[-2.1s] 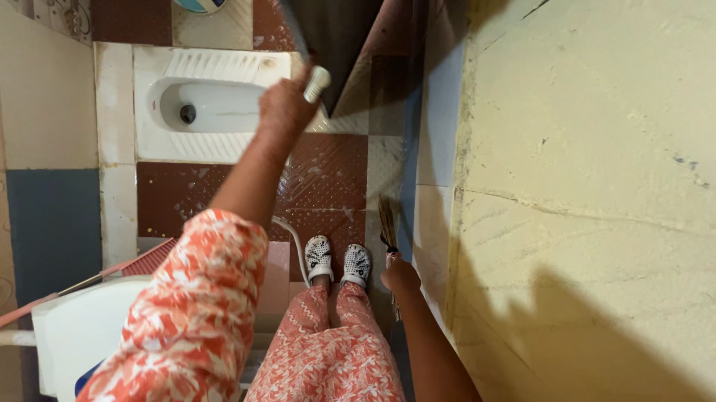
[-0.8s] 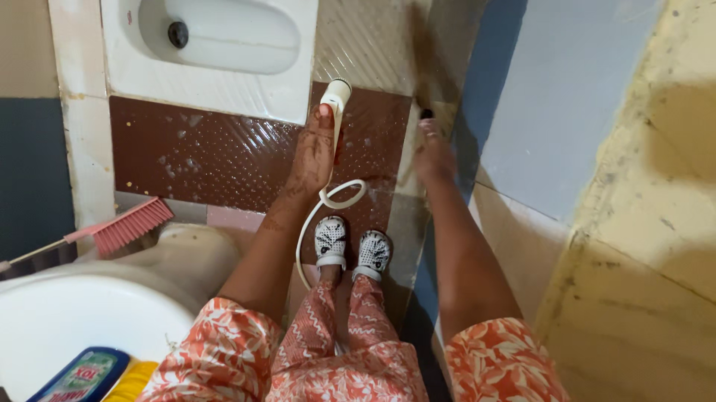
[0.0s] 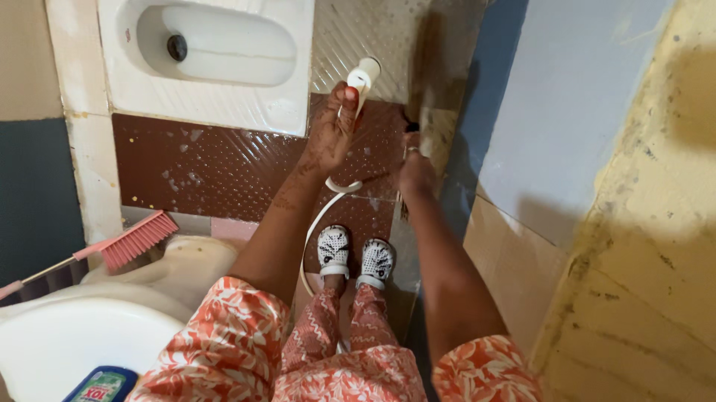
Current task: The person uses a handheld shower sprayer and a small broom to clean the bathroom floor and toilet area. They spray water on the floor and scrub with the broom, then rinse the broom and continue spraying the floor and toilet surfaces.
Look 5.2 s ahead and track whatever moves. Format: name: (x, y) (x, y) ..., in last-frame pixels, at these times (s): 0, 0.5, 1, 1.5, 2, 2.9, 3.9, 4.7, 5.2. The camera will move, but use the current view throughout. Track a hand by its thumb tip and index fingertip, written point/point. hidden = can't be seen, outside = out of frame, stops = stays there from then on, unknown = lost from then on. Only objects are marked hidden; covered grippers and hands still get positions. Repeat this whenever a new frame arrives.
white handheld sprayer with hose: (360, 82) (369, 74) (340, 125) (331, 95) (333, 115) (334, 120) (317, 154) (315, 172) (268, 205)
small brown stick broom: (416, 106) (412, 106) (387, 105) (420, 110) (422, 111) (391, 119) (410, 154) (410, 107) (366, 192)
left hand: (352, 92)/(351, 89) (366, 83)/(350, 75) (335, 133)/(338, 131) (325, 102)/(340, 121) (327, 119)/(332, 129) (332, 128)/(344, 136) (313, 158)/(333, 173) (311, 180)/(332, 196) (260, 210)/(290, 224)
right hand: (407, 164)/(411, 159) (405, 159)/(411, 156) (403, 171)/(406, 136) (423, 175)/(425, 141) (416, 176)/(419, 143) (398, 181)/(403, 177) (408, 221)/(414, 187) (422, 173)/(425, 146) (398, 251)/(389, 223)

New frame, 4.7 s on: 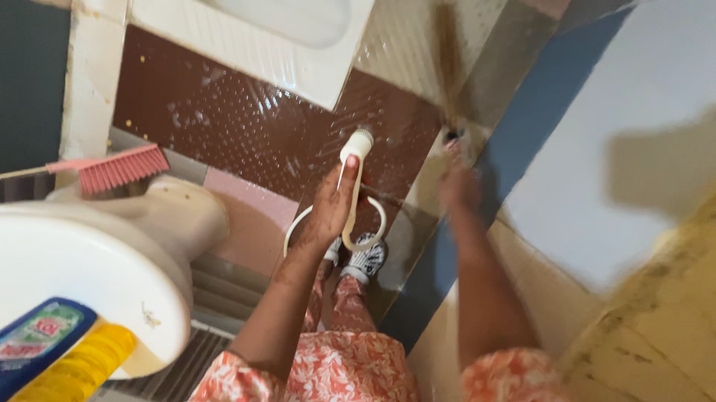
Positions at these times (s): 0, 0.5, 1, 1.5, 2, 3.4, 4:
white handheld sprayer with hose: (355, 152) (295, 172) (258, 243) (234, 249) (224, 250) (86, 209) (75, 186)
small brown stick broom: (452, 112) (383, 185) (352, 220) (311, 235) (275, 193) (201, 147) (149, 77)
left hand: (351, 159)/(362, 180) (287, 175)/(312, 198) (240, 252)/(280, 258) (221, 259)/(259, 259) (213, 258)/(246, 259) (57, 230)/(121, 201) (63, 210)/(109, 186)
right hand: (444, 181)/(453, 155) (400, 252)/(398, 222) (394, 289)/(382, 250) (366, 259)/(351, 245) (329, 219)/(312, 202) (253, 163)/(248, 150) (214, 100)/(177, 68)

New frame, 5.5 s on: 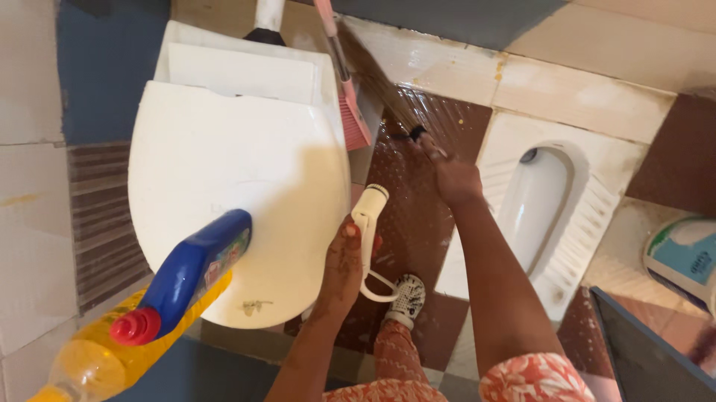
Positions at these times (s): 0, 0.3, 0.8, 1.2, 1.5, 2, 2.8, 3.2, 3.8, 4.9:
white handheld sprayer with hose: (368, 210) (344, 170) (246, 153) (202, 148) (222, 129) (234, 112) (154, 76) (151, 94) (210, 103) outside
small brown stick broom: (403, 113) (384, 72) (383, 54) (372, 70) (376, 45) (372, 35) (341, 27) (291, 20) (382, 58) (417, 387)
left hand: (348, 224)/(370, 219) (325, 187)/(357, 180) (208, 180)/(274, 154) (162, 175)/(236, 144) (186, 156)/(248, 127) (192, 144)/(262, 114) (129, 113)/(194, 76) (135, 133)/(191, 94) (176, 131)/(250, 114) outside
right hand: (442, 166)/(424, 136) (424, 114)/(413, 86) (439, 93)/(418, 73) (425, 90)/(421, 84) (428, 63)/(402, 50) (422, 46)/(398, 40) (384, 31)/(379, 29) (365, 38)/(367, 32) (438, 86)/(423, 70) outside

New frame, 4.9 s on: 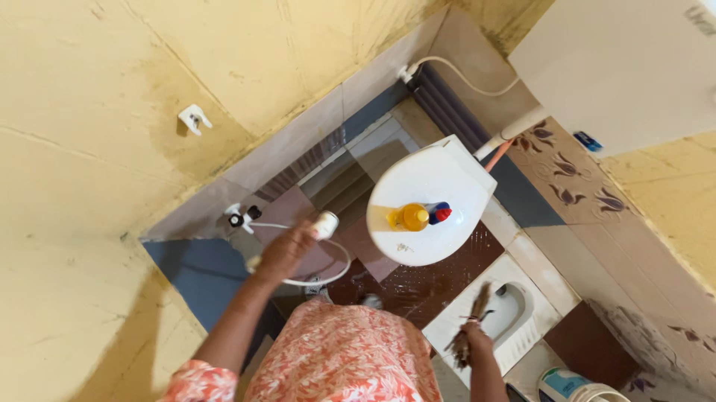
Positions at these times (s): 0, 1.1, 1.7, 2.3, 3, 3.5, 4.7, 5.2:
white handheld sprayer with hose: (321, 228) (280, 176) (355, 138) (371, 139) (360, 137) (367, 143) (342, 139) (351, 131)
small brown stick broom: (477, 313) (345, 231) (385, 162) (395, 164) (356, 195) (354, 202) (366, 162) (372, 142)
left hand: (313, 237)/(314, 224) (271, 178)/(270, 176) (347, 132)/(343, 142) (364, 133)/(360, 143) (355, 128)/(352, 142) (363, 133)/(361, 148) (333, 131)/(335, 145) (341, 123)/(344, 139)
right hand: (459, 319)/(460, 326) (329, 247)/(338, 248) (364, 177)/(369, 183) (359, 195)/(368, 192) (331, 219)/(350, 207) (326, 219)/(345, 213) (341, 184)/(360, 177) (347, 164)/(361, 163)

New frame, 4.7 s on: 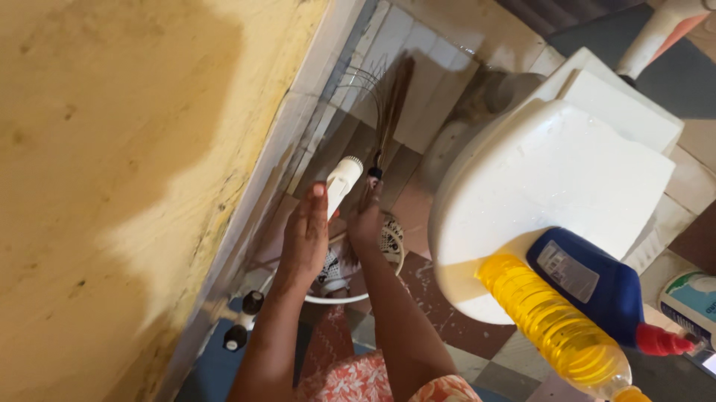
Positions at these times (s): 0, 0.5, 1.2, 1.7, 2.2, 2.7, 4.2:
white handheld sprayer with hose: (341, 182) (354, 164) (399, 83) (396, 63) (404, 85) (367, 130) (365, 112)
small brown stick broom: (384, 145) (384, 109) (408, 60) (408, 81) (414, 81) (440, 83) (472, 99)
left hand: (318, 191)/(330, 187) (329, 172)/(343, 177) (382, 91)/(384, 98) (391, 76)/(382, 78) (382, 96)/(383, 99) (353, 138)/(357, 140) (351, 117)/(356, 123)
right hand: (358, 204)/(384, 179) (358, 175)/(378, 159) (379, 125)/(400, 109) (402, 148)/(414, 116) (405, 141)/(410, 112) (411, 136)/(434, 108) (422, 118)/(438, 98)

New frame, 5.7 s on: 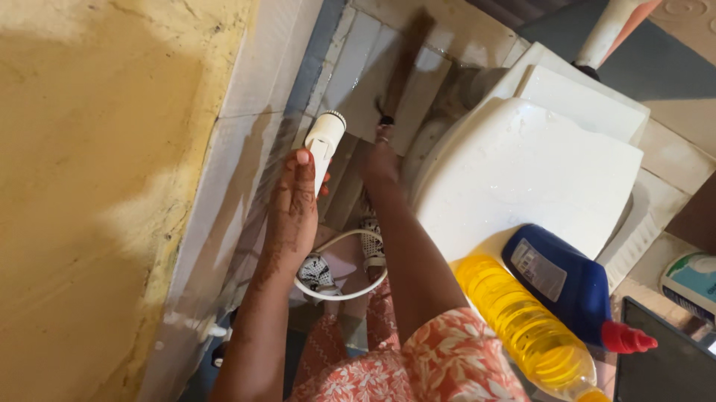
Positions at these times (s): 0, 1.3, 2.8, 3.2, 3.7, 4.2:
white handheld sprayer with hose: (322, 142) (350, 133) (340, 152) (328, 142) (339, 137) (330, 138)
small brown stick broom: (393, 97) (409, 99) (439, 102) (364, 54) (387, 66) (363, 85)
left hand: (304, 158)/(322, 155) (346, 158)/(340, 145) (327, 171)/(334, 169) (315, 157)/(321, 152) (324, 154)/(335, 151) (314, 156)/(325, 149)
right hand: (366, 154)/(390, 121) (369, 146)/(391, 120) (396, 139)/(413, 133) (343, 118)/(358, 83) (362, 116)/(375, 85) (362, 146)/(374, 114)

